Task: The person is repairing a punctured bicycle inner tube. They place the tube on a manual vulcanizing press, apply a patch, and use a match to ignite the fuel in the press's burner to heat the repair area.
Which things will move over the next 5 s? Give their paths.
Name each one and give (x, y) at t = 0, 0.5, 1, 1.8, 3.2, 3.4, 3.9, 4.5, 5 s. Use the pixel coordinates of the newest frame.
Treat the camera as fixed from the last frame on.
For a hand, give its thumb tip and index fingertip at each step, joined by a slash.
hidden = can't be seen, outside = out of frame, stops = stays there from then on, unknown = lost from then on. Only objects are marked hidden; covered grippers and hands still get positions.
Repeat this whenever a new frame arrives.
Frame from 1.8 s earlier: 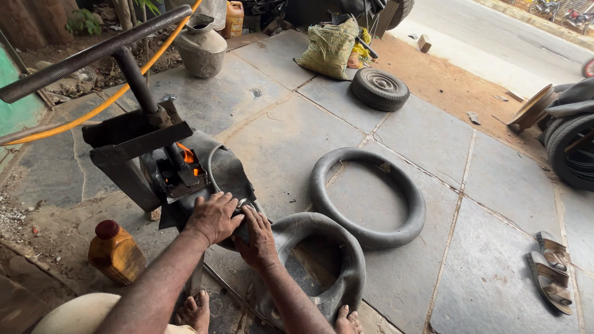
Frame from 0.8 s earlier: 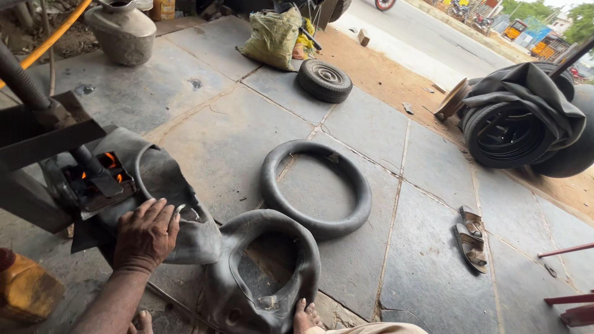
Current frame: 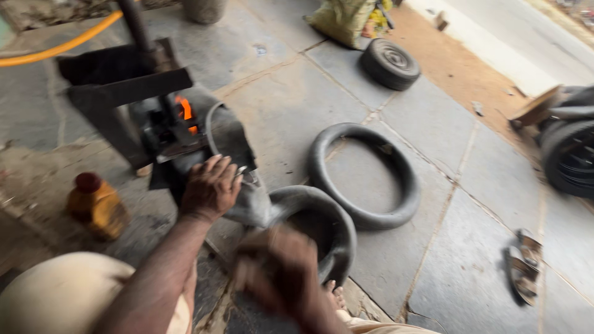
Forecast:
right hand: (271, 234)/(270, 211) (257, 202)/(270, 185) (246, 204)/(257, 199) (246, 203)/(255, 208) (246, 203)/(254, 207) (246, 203)/(254, 207) (249, 200)/(250, 201) (300, 195)/(300, 185) (323, 258)/(322, 247)

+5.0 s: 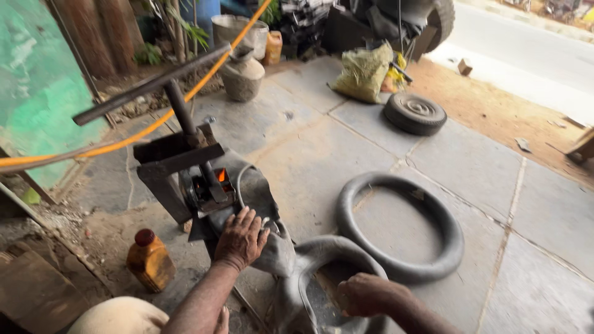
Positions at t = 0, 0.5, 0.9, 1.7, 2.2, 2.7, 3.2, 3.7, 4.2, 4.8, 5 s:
left hand: (268, 230)/(257, 216) (265, 235)/(256, 220) (257, 254)/(258, 214) (247, 277)/(259, 218) (245, 271)/(259, 220) (247, 271)/(260, 221) (248, 270)/(260, 220) stops
right hand: (345, 313)/(345, 301) (340, 312)/(345, 299) (344, 312)/(346, 301) (355, 323)/(354, 307) (355, 324)/(355, 310) (355, 322)/(355, 308) (358, 321)/(357, 307) stops

